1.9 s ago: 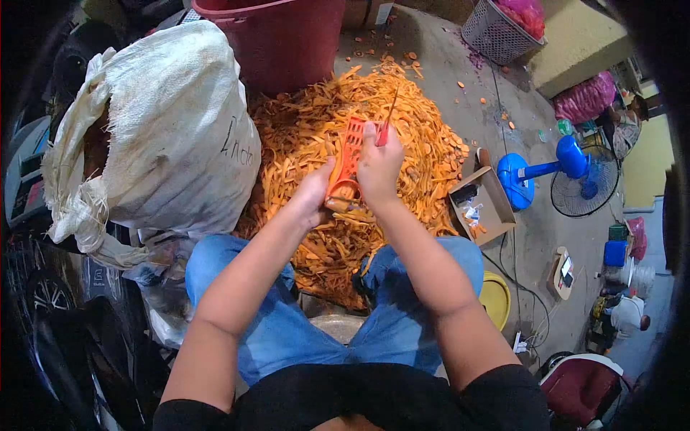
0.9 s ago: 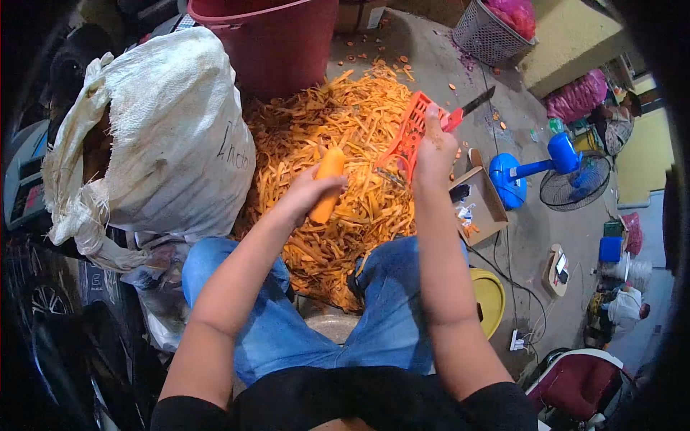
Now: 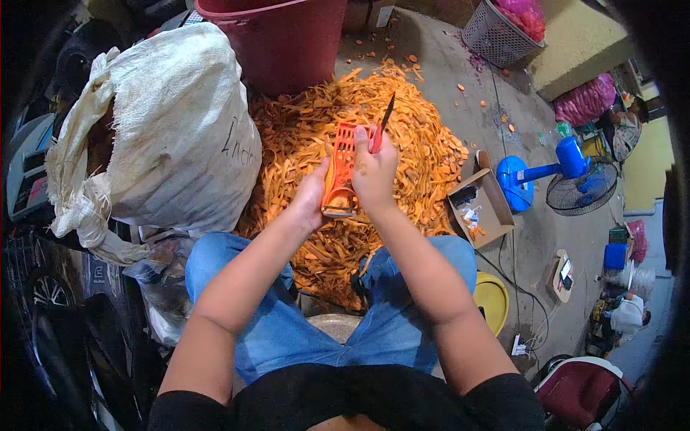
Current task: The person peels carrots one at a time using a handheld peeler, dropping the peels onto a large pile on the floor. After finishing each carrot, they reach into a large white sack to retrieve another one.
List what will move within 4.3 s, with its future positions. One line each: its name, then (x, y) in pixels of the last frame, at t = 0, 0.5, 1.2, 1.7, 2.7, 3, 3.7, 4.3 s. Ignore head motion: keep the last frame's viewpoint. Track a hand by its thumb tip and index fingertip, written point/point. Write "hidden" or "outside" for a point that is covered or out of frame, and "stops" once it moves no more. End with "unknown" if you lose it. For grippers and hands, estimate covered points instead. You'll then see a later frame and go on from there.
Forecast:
orange plastic peeler: (342, 170) (359, 155) (402, 135) (348, 167) (360, 150) (343, 170) (398, 140) (365, 174)
red-handled knife: (383, 126) (396, 118) (450, 117) (389, 124) (406, 113) (386, 123) (441, 115) (370, 139)
thick carrot: (332, 185) (345, 199) (336, 190) (333, 185) (333, 187) (334, 188) (342, 200) (320, 154)
left hand: (326, 159)/(348, 159) (340, 167)/(359, 180) (332, 161)/(354, 174) (328, 154)/(350, 157) (327, 163)/(348, 171) (330, 161)/(351, 164) (339, 173)/(356, 187) (329, 169)/(318, 146)
right hand: (362, 129)/(359, 144) (381, 122)/(379, 137) (424, 113)/(410, 126) (364, 131)/(359, 142) (380, 119)/(373, 134) (365, 128)/(359, 140) (415, 116)/(411, 135) (364, 138)/(369, 143)

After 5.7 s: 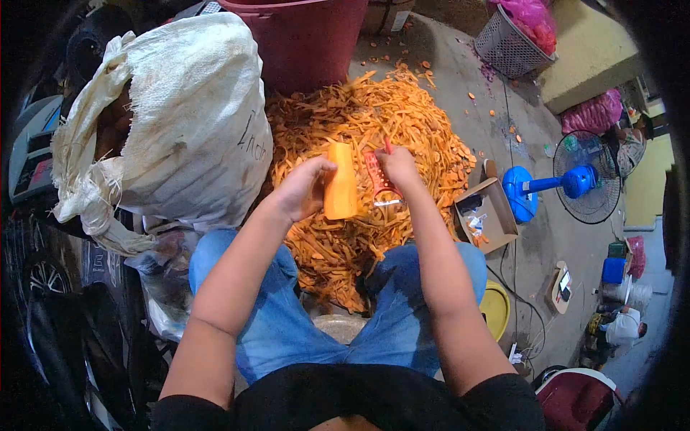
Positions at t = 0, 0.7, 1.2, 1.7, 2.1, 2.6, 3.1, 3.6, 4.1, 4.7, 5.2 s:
orange plastic peeler: (378, 179) (398, 150) (395, 151) (369, 175) (367, 187) (369, 176) (361, 182) (368, 215) (388, 174) (389, 170) (378, 178)
red-handled knife: (387, 143) (439, 121) (444, 122) (397, 136) (396, 135) (369, 143) (357, 154) (379, 149) (395, 145) (397, 139) (378, 147)
thick carrot: (340, 181) (349, 176) (354, 180) (348, 148) (352, 154) (335, 143) (340, 145) (368, 192) (343, 200) hidden hidden
left hand: (333, 167)/(341, 160) (344, 149)/(366, 160) (350, 152)/(368, 163) (361, 162)/(349, 136) (344, 170)/(337, 144) (337, 166)/(338, 141) (336, 163)/(336, 135) (366, 210)/(377, 177) (317, 202)/(331, 192) (134, 84)/(126, 88) (136, 120)/(134, 112)
right hand: (373, 157)/(374, 156) (415, 120)/(408, 132) (419, 120)/(410, 139) (379, 143)/(370, 150) (378, 138)/(364, 145) (374, 146)/(377, 144) (369, 160)/(373, 156) (359, 175)/(360, 180) (390, 153)/(391, 156) (392, 148)/(394, 150) (376, 156)/(384, 159)

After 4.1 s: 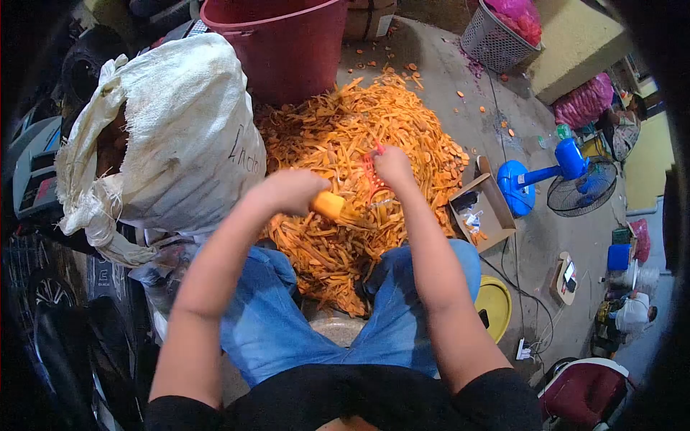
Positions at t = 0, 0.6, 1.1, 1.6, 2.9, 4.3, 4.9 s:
orange plastic peeler: (373, 177) (373, 173) (362, 181) (364, 183) (358, 158) (370, 149) (352, 159)
red-handled knife: (378, 148) (378, 142) (360, 151) (359, 149) (397, 122) (399, 129) (385, 133)
long slender carrot: hidden hidden hidden (119, 128) (336, 176) (350, 207) (344, 206)
left hand: (302, 207)/(315, 197) (128, 106)/(121, 111) (133, 139)/(131, 132) (111, 137)/(110, 121) (328, 159)/(349, 162) (344, 173)/(361, 183) (346, 174)/(362, 185)
right hand: (374, 156)/(376, 158) (373, 150)/(377, 152) (359, 159)/(367, 162) (360, 160)/(367, 162) (375, 126)/(370, 140) (391, 121)/(387, 131) (372, 130)/(371, 138)

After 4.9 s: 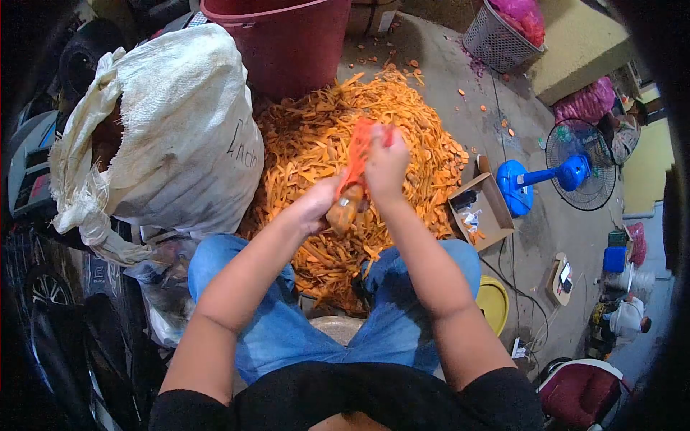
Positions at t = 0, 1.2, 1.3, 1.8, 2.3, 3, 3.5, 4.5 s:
orange plastic peeler: (356, 157) (352, 166) (368, 153) (346, 169) (372, 148) (347, 167) (361, 156) (428, 132)
red-handled knife: (390, 131) (394, 127) (405, 129) (385, 130) (420, 118) (386, 130) (412, 123) (460, 128)
long slender carrot: (346, 205) (338, 200) (346, 202) (339, 202) (343, 179) (341, 201) (341, 199) (363, 206)
left hand: (349, 173)/(365, 184) (338, 162)/(356, 173) (347, 170)/(362, 182) (342, 168)/(358, 175) (339, 162)/(357, 174) (339, 165)/(357, 176) (343, 166)/(361, 182) (354, 185)/(370, 206)
right hand: (377, 128)/(375, 136) (376, 131)/(370, 138) (396, 122)/(391, 132) (368, 135)/(365, 146) (399, 120)/(391, 127) (368, 135)/(363, 142) (391, 123)/(385, 133) (448, 117)/(443, 125)

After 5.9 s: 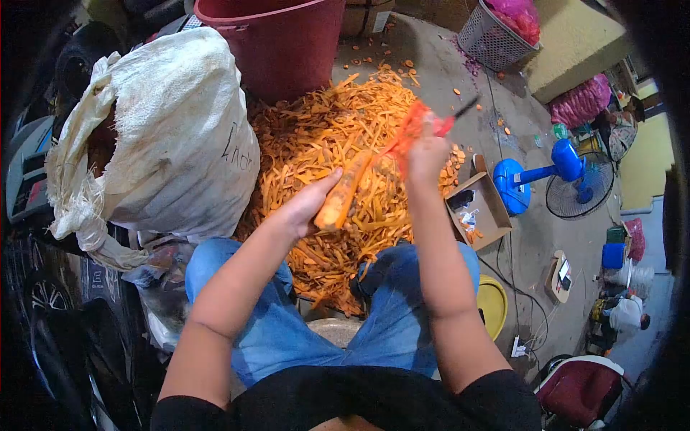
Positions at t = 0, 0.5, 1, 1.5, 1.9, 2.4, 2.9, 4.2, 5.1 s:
orange plastic peeler: (405, 135) (408, 134) (341, 173) (347, 168) (427, 130) (344, 172) (422, 136) (358, 194) (343, 193)
red-handled knife: (454, 117) (441, 125) (374, 136) (391, 129) (464, 124) (384, 134) (464, 112) (370, 139) (339, 158)
long slender carrot: (344, 191) (353, 207) (339, 202) (341, 199) (366, 213) (339, 200) (355, 189) (330, 165) (321, 149)
left hand: (336, 170)/(355, 185) (349, 184)/(363, 205) (335, 167)/(354, 174) (338, 163)/(357, 174) (360, 194)/(375, 206) (332, 169)/(353, 176) (355, 193)/(358, 185) (331, 175)/(333, 151) (316, 167)/(306, 153)
right hand: (428, 115)/(417, 123) (434, 117)/(428, 124) (362, 133)/(362, 145) (379, 129)/(372, 140) (448, 119)/(441, 128) (366, 136)/(362, 143) (441, 115)/(437, 123) (350, 157)/(340, 157) (347, 174)/(351, 169)

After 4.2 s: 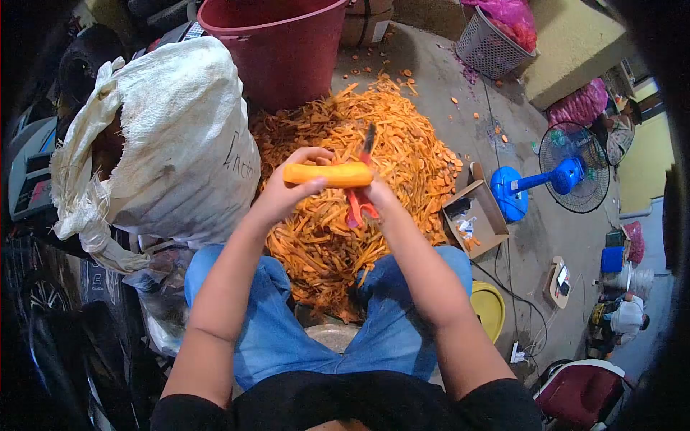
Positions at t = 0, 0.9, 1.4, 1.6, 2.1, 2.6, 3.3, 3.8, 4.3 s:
orange plastic peeler: (356, 203) (341, 201) (343, 199) (345, 201) (363, 209) (364, 193) (370, 185) (360, 190) (362, 193)
red-handled knife: (368, 149) (337, 167) (342, 168) (346, 168) (365, 175) (370, 158) (377, 151) (363, 156) (363, 159)
long slender carrot: (328, 175) (320, 159) (323, 163) (326, 161) (344, 193) (322, 198) hidden hidden hidden
left hand: (329, 183)/(331, 161) (315, 176)/(306, 162) (316, 182)/(310, 167) (315, 179)/(308, 162) (350, 215)/(353, 190) (313, 216)/(321, 193) (118, 122)/(114, 123) (145, 178)/(147, 167) (136, 174)/(136, 159)
right hand: (348, 167)/(339, 167) (345, 182)/(349, 178) (352, 183)/(355, 180) (353, 183)/(355, 181) (364, 186)/(366, 189) (366, 170)/(366, 173) (372, 161)/(376, 164) (360, 168)/(366, 170) (361, 170)/(365, 170)

